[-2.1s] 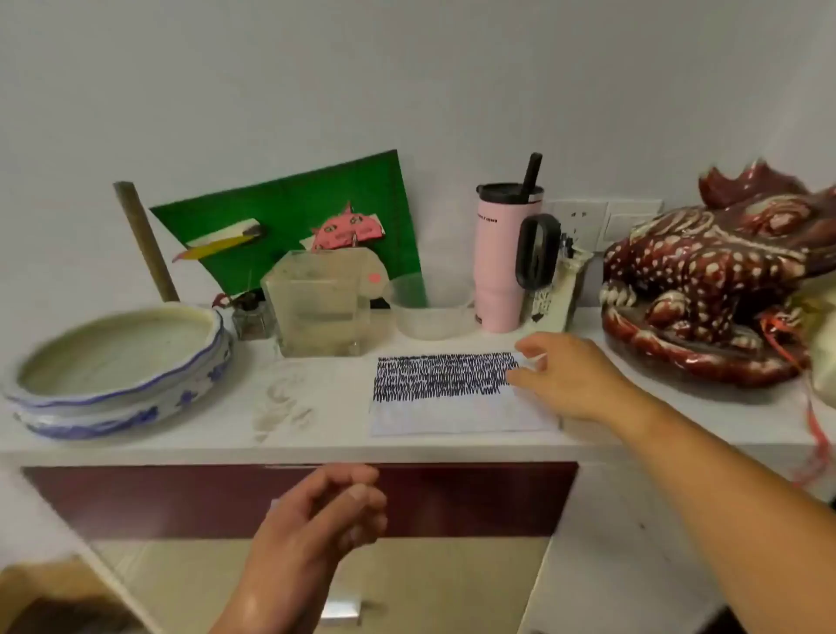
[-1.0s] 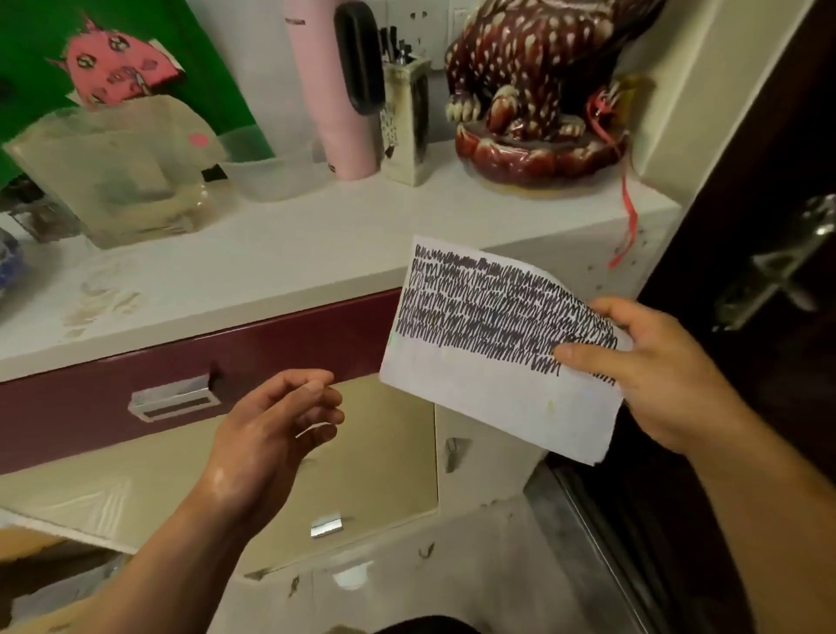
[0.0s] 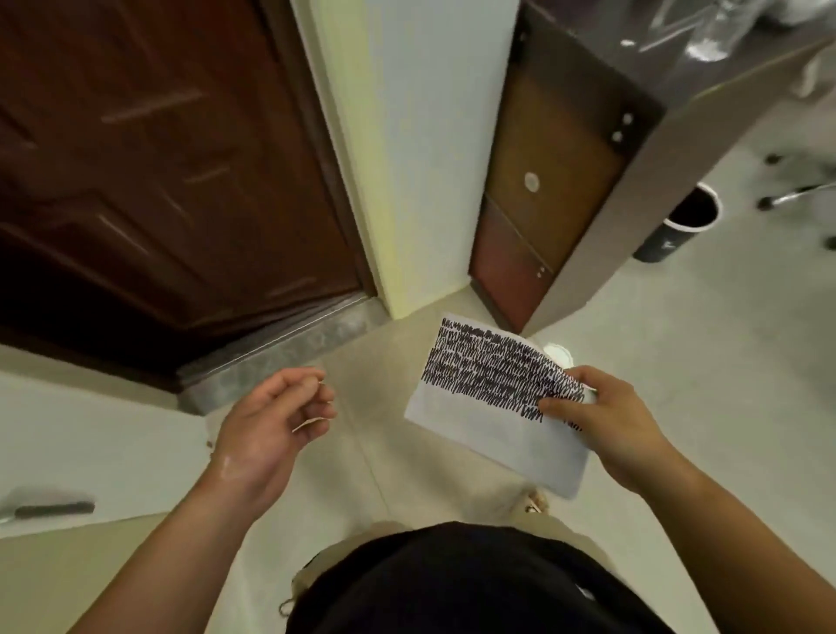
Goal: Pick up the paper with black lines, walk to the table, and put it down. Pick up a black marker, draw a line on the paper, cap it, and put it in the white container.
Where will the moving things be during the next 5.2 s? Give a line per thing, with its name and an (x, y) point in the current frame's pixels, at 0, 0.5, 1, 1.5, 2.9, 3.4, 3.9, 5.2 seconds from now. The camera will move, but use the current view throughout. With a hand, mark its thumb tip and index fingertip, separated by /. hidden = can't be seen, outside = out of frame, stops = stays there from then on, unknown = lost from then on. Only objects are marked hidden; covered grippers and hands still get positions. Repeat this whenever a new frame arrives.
white paper with black lines: (500, 401) (829, 375) outside outside outside outside outside outside
left hand: (312, 382)/(327, 376) (716, 262)/(733, 263) outside outside outside outside outside outside
right hand: (535, 400)/(545, 385) outside outside outside outside outside outside outside

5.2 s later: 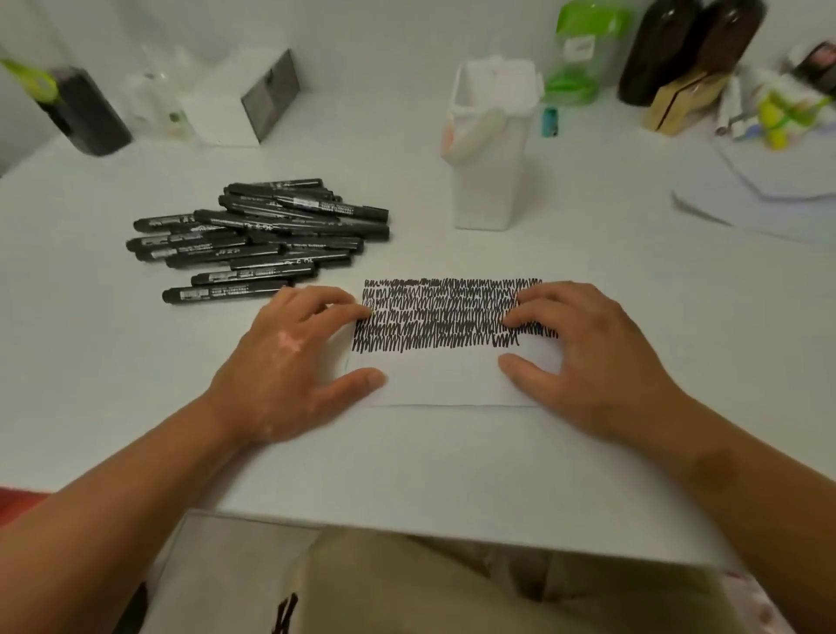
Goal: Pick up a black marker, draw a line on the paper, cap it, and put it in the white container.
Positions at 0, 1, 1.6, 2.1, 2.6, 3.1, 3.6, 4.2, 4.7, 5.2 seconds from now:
white paper with black lines: (451, 341) (470, 340) (470, 340) (470, 340) (470, 340) (476, 340) (460, 320) stops
black marker: (229, 290) (296, 261) (468, 237) (497, 236) (509, 248) (598, 220) (600, 263) (583, 277) stops
left hand: (380, 372)/(368, 310) (285, 272)/(295, 263) (425, 241)/(429, 210) (487, 244)/(478, 257) (506, 256)/(504, 258) (499, 372)/(495, 276) (515, 348)/(514, 270) (516, 357)/(514, 275) stops
right hand: (506, 359)/(504, 326) (532, 322)/(531, 307) (502, 252)/(505, 246) (516, 233)/(508, 223) (508, 249)/(501, 243) (585, 216)/(578, 221) (548, 280)/(546, 284) (533, 298)/(533, 294) (533, 300)/(531, 293) (539, 304)/(537, 300)

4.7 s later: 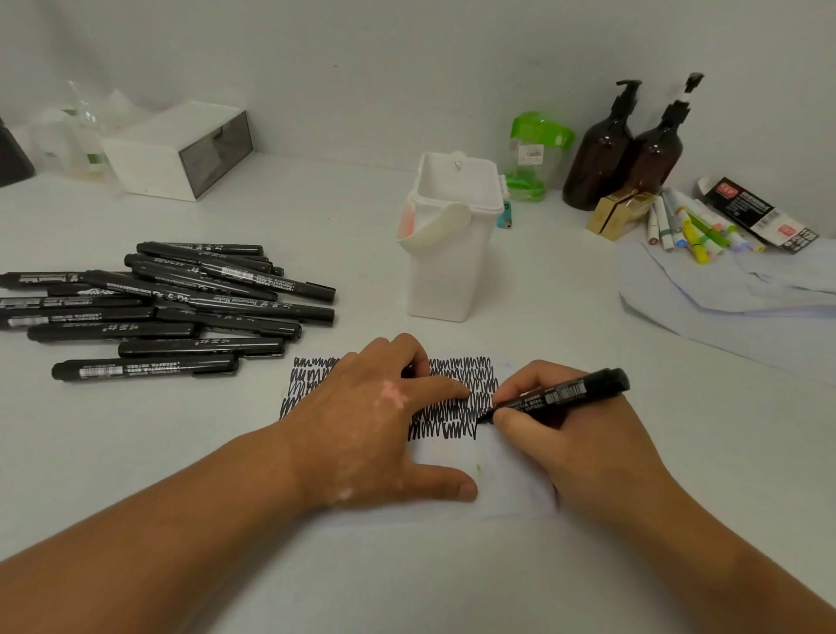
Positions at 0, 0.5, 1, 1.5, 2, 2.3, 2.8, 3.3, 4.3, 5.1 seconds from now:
black marker: (554, 397) (560, 398) (591, 380) (545, 298) (530, 324) (478, 344) (456, 352) (457, 351) (444, 253) (430, 196)
left hand: (479, 494)/(476, 380) (479, 494)/(475, 378) (477, 490)/(472, 357) (395, 362)/(385, 300) (418, 349)/(428, 319) (415, 334)/(415, 345) (409, 320)/(386, 346) (399, 316)/(382, 344) (399, 315)/(407, 297) (370, 314)/(380, 311)
right hand: (498, 414)/(496, 407) (505, 421)/(503, 416) (536, 401)/(535, 404) (491, 313)/(493, 294) (486, 333)/(495, 324) (466, 348)/(451, 327) (475, 336)/(463, 359) (477, 334)/(471, 368) (480, 186)/(473, 184) (417, 151)/(423, 175)

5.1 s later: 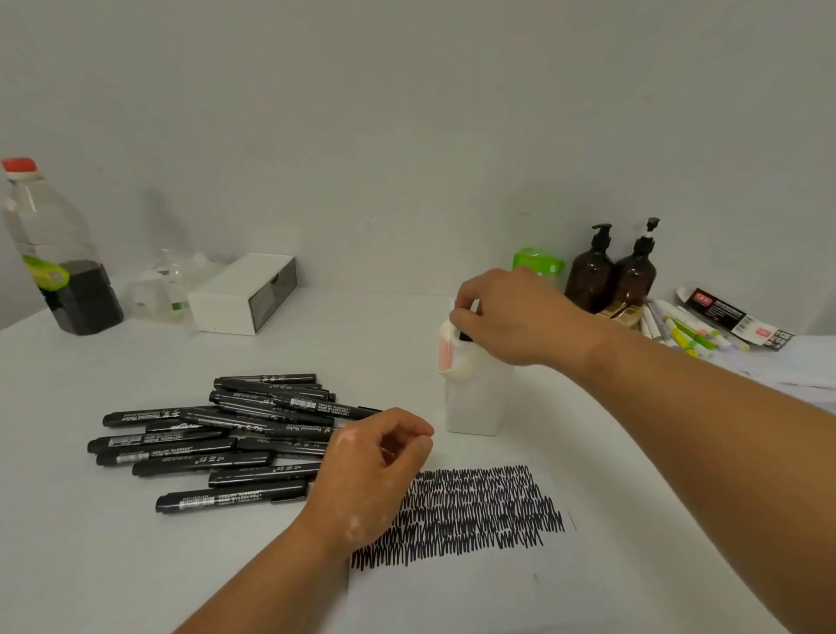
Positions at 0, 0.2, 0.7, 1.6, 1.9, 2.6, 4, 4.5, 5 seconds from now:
black marker: (232, 497) (232, 497) (232, 497) (249, 504) (349, 467) (497, 468) (602, 471) (606, 490) (590, 500)
left hand: (425, 439)/(434, 436) (425, 440)/(434, 439) (424, 442)/(434, 443) (265, 516)/(282, 491) (347, 479)/(353, 473) (472, 474)/(476, 456) (543, 560)/(512, 473) (527, 580)/(499, 480) (523, 581)/(496, 483)
right hand: (455, 308)/(459, 322) (425, 326)/(463, 346) (444, 308)/(469, 306) (545, 512)/(550, 517) (549, 509)/(559, 520) (537, 489)/(539, 467) (577, 465)/(584, 468) (554, 508)/(562, 509) (539, 519)/(547, 514)

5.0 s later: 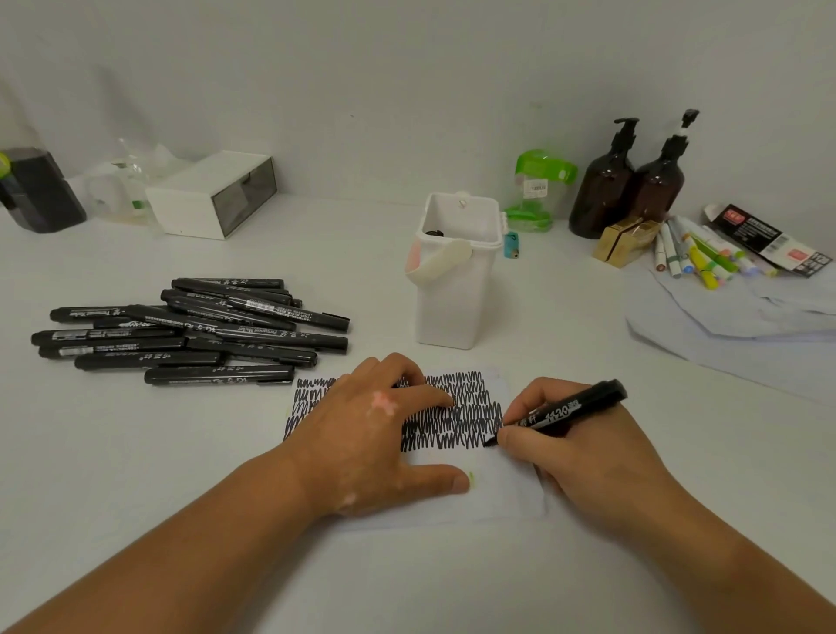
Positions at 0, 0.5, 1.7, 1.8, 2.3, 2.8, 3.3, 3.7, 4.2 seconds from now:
black marker: (556, 413) (561, 406) (596, 377) (591, 380) (530, 395) (499, 405) (502, 411) (497, 389) (443, 397)
left hand: (470, 488)/(459, 393) (471, 484)/(459, 391) (423, 399)/(426, 354) (431, 403)/(434, 372) (461, 415)/(471, 386) (448, 387)/(449, 398) (456, 393)/(446, 403) (463, 408)/(467, 372) (468, 415)/(466, 387)
right hand: (499, 430)/(508, 426) (506, 424)/(518, 421) (539, 397)/(544, 376) (563, 382)/(551, 373) (545, 404)/(529, 388) (504, 422)/(517, 411) (500, 425)/(522, 419) (528, 416)/(531, 402) (488, 369)/(474, 328)

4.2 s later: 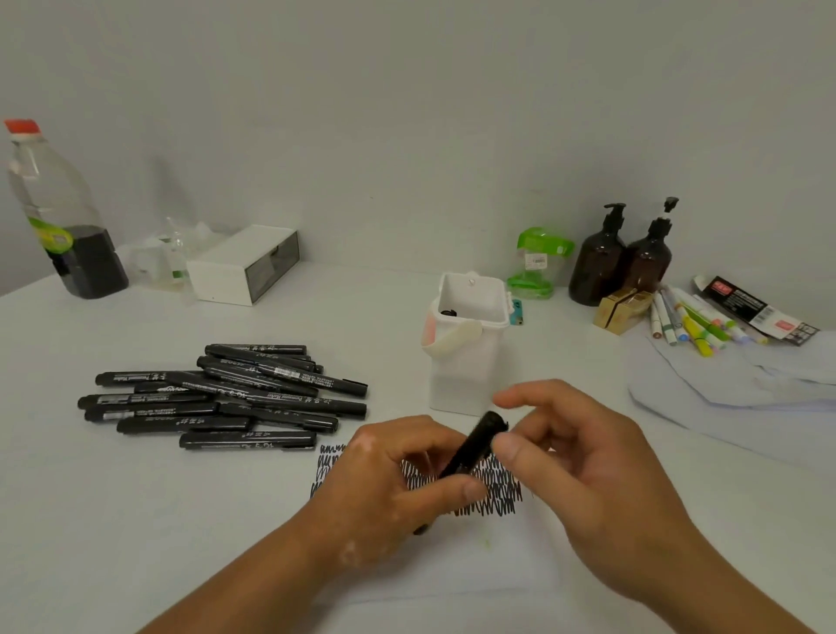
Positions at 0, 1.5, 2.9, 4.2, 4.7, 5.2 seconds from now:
black marker: (460, 468) hidden (465, 315) stops
black marker: (248, 441) (248, 441) (244, 441) (479, 444) (515, 467) (541, 455)
left hand: (484, 488)/(481, 459) (424, 439)/(424, 443) (240, 461)/(261, 436) (448, 462)/(453, 436) (508, 484)/(490, 490) (523, 512)/(502, 457)
right hand: (503, 448)/(489, 408) (427, 288)/(470, 321) (527, 474)/(533, 488) (514, 461)/(521, 448) (495, 467)/(495, 477) (525, 450)/(531, 462)

